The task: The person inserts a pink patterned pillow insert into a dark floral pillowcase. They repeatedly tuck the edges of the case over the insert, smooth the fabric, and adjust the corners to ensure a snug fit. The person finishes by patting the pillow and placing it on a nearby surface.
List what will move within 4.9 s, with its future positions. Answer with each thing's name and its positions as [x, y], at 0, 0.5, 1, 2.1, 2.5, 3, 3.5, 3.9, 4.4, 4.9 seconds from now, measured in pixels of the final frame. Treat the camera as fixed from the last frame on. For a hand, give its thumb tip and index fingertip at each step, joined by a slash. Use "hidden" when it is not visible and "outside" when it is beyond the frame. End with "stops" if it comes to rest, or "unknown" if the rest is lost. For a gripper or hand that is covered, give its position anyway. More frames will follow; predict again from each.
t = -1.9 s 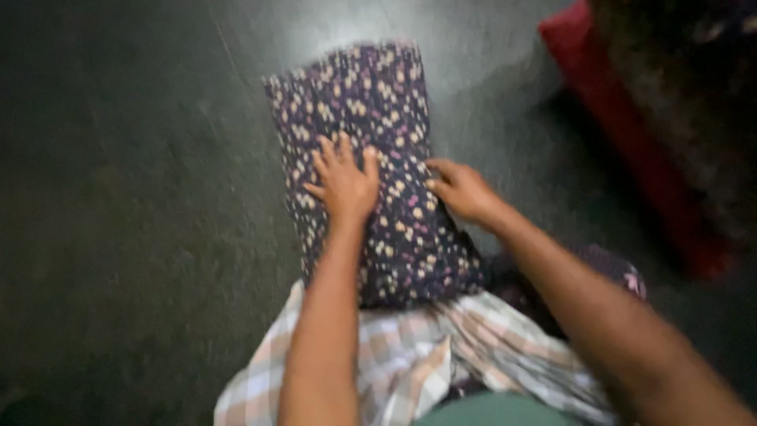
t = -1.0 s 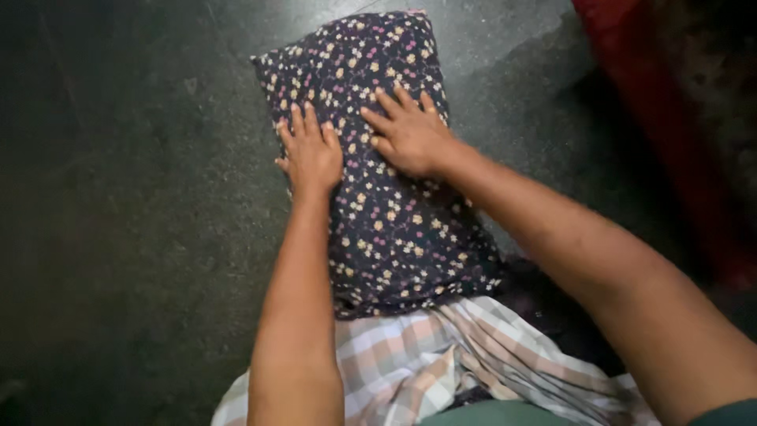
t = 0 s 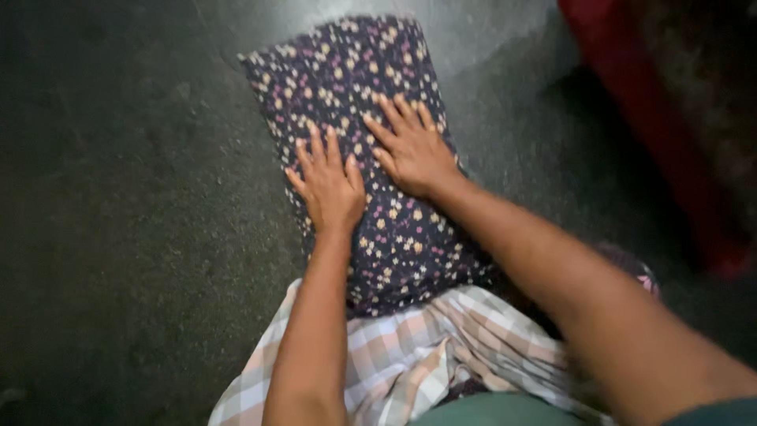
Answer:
dark floral pillow: [367, 166] [367, 166] [354, 147] [358, 144] [358, 140] [354, 143] [354, 142] [360, 142] [383, 131] [393, 119]
left hand: [352, 160]/[328, 130] [381, 212]/[345, 182] [378, 207]/[347, 179] [363, 237]/[302, 206] [342, 256]/[303, 245] [317, 253]/[302, 248] [355, 262]/[340, 264] [429, 255]/[422, 214] [395, 211]/[389, 169] [423, 209]/[394, 168]
right hand: [374, 152]/[367, 116] [389, 193]/[398, 149] [386, 179]/[388, 139] [432, 201]/[460, 137] [466, 213]/[466, 203] [472, 178]/[467, 176] [453, 225]/[476, 209] [456, 196]/[467, 176] [439, 199]/[438, 158] [443, 182]/[438, 168]

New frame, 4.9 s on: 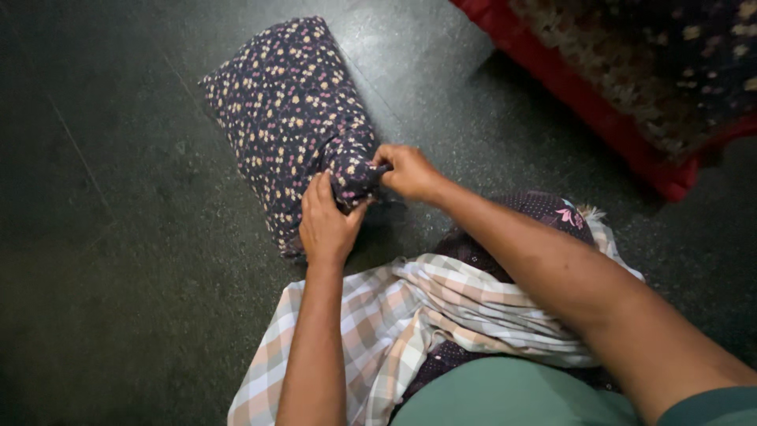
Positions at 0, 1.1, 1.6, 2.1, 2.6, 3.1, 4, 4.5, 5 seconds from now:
dark floral pillow: [296, 130] [296, 148] [298, 146] [322, 152] [334, 124] [342, 108] outside outside outside
left hand: [363, 202]/[325, 172] [353, 208]/[349, 181] [376, 221]/[378, 218] [285, 205]/[259, 215] [373, 192]/[379, 194] [240, 128]/[207, 139] [244, 36]/[226, 28] outside outside
right hand: [385, 176]/[378, 165] [369, 230]/[372, 221] [416, 211]/[417, 207] [390, 185]/[423, 192] [428, 70]/[463, 37] [430, 69]/[460, 72] outside unknown

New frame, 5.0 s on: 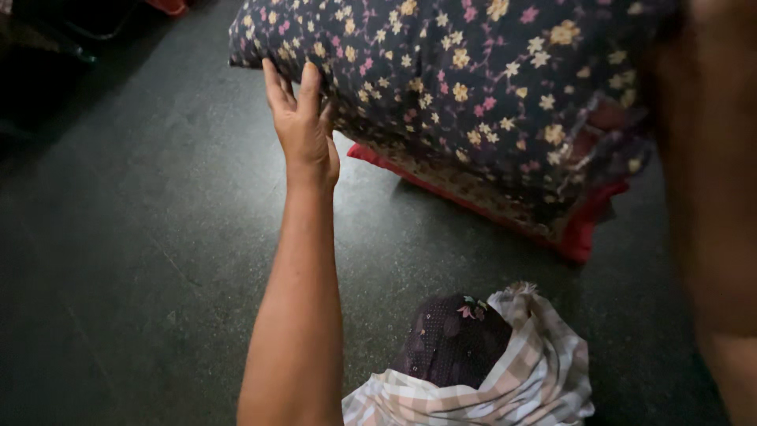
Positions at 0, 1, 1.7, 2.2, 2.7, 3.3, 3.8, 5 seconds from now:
dark floral pillow: [455, 53] [440, 47] stops
left hand: [312, 66]/[267, 53] [370, 108]/[319, 77] [369, 107]/[327, 67] [375, 90]/[332, 48] [364, 84]/[320, 44] [362, 89]/[322, 53] stops

